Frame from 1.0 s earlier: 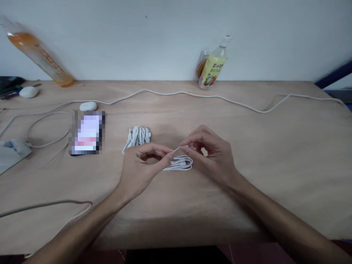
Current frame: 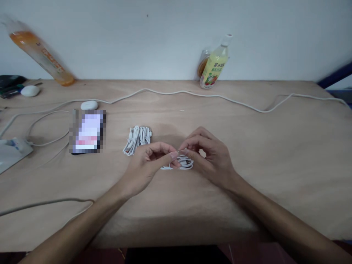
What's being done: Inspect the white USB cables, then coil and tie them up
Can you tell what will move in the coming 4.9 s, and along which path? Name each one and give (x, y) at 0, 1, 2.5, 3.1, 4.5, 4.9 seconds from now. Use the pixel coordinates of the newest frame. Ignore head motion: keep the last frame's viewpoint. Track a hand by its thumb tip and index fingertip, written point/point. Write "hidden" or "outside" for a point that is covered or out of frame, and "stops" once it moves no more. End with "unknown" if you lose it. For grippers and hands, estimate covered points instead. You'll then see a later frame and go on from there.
white twist tie: (176, 153) (175, 153) (173, 152) (172, 145) stops
left hand: (180, 153)/(180, 161) (179, 154)/(178, 159) (179, 152)/(177, 156) (175, 145)/(172, 148) (171, 141)/(172, 146) (171, 141)/(171, 147)
right hand: (181, 148)/(178, 152) (183, 150)/(180, 154) (183, 149)/(182, 153) (174, 156)/(173, 157) (176, 151)/(177, 153) (175, 151)/(176, 155)

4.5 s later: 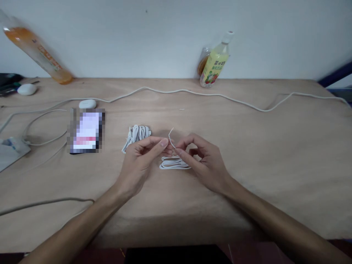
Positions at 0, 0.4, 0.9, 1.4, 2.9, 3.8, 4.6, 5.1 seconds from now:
right hand: (176, 150)/(176, 152) (175, 151)/(176, 155) (175, 150)/(176, 154) (177, 148)/(178, 153) (171, 153)/(175, 156) (173, 150)/(173, 146) (181, 140)/(176, 144) (181, 141)/(178, 147)

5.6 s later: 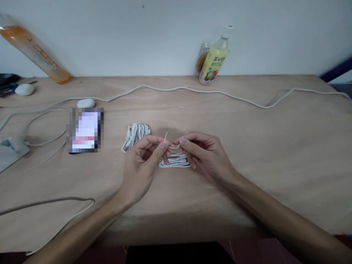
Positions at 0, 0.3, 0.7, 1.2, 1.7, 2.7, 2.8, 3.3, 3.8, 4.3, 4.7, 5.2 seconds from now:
left hand: (171, 142)/(168, 147) (173, 143)/(172, 149) (174, 144)/(174, 144) (174, 145)/(173, 148) (173, 147)/(173, 151) (184, 153)/(178, 161) (184, 154)/(179, 162) (179, 152)/(179, 159) (179, 150)/(178, 153) (179, 153)/(179, 158) (175, 148)/(175, 151) (175, 146)/(175, 148)
right hand: (178, 141)/(175, 146) (178, 142)/(176, 147) (179, 139)/(175, 142) (180, 139)/(180, 145) (178, 141)/(178, 141) (172, 148)/(173, 151) (171, 150)/(172, 152) (174, 143)/(176, 147) (175, 144)/(176, 148) (175, 145)/(178, 152) (175, 147)/(175, 146) (176, 145)/(177, 143)

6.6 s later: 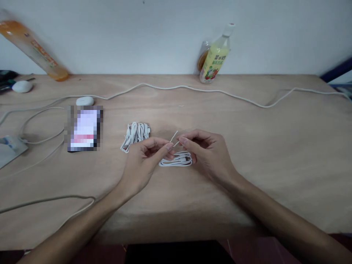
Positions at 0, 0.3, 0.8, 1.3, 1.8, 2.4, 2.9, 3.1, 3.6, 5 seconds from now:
white twist tie: (174, 142) (183, 135) (191, 135) (191, 135) hidden hidden hidden hidden (190, 132) (190, 132)
coiled white USB cable: (176, 159) (176, 159) (180, 160) (180, 156) (174, 145) (175, 149) (170, 144) (168, 146) (170, 145) (172, 147)
left hand: (174, 145)/(174, 149) (179, 157)/(176, 147) (182, 167)/(179, 157) (180, 161)/(181, 159) (179, 151)/(173, 150) (177, 146)/(176, 143) (180, 150)/(177, 144) (179, 150)/(173, 143) (173, 144)/(170, 144) (177, 146)/(176, 144)
right hand: (178, 139)/(178, 142) (185, 130)/(183, 138) (198, 126)/(195, 132) (196, 125)/(190, 132) (177, 145)/(176, 140) (179, 145)/(176, 141) (180, 140)/(183, 139) (174, 144)/(178, 146) (173, 146)/(180, 146) (176, 144)/(177, 146)

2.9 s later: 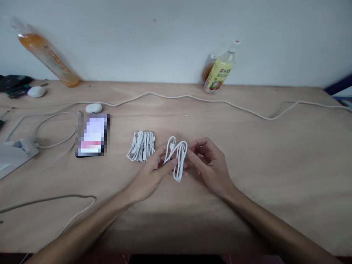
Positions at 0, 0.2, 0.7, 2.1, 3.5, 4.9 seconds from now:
left hand: (185, 161)/(182, 155) (184, 161)/(178, 152) (179, 155)/(175, 154) (183, 158)/(181, 154) (180, 157)/(164, 141) (173, 151)/(169, 149)
right hand: (185, 151)/(188, 150) (180, 155)/(183, 156) (179, 157)/(185, 156) (182, 155)/(182, 157) (182, 155)/(180, 157) (181, 157)/(180, 160)

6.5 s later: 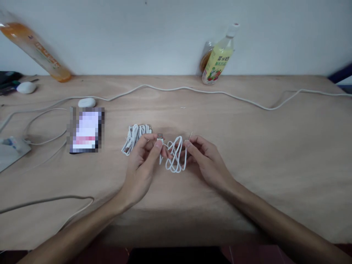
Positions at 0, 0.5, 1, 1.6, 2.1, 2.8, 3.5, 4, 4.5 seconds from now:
coiled white USB cable: (175, 155) (175, 156) (176, 158) (182, 150) (181, 151) (182, 151) (183, 154) stops
left hand: (163, 140)/(164, 142) (164, 141)/(163, 143) (164, 141)/(160, 140) (168, 143)/(163, 143) (171, 144)/(167, 147) (181, 151)/(178, 154) (186, 152)/(179, 159) (179, 149)/(176, 149) (178, 149)/(177, 145)
right hand: (181, 140)/(181, 147) (183, 140)/(179, 148) (182, 147)/(177, 149) (193, 138)/(189, 144) (191, 138)/(184, 146) (189, 139)/(186, 149) (187, 141)/(183, 156) (180, 145)/(176, 158) (181, 148)/(176, 158)

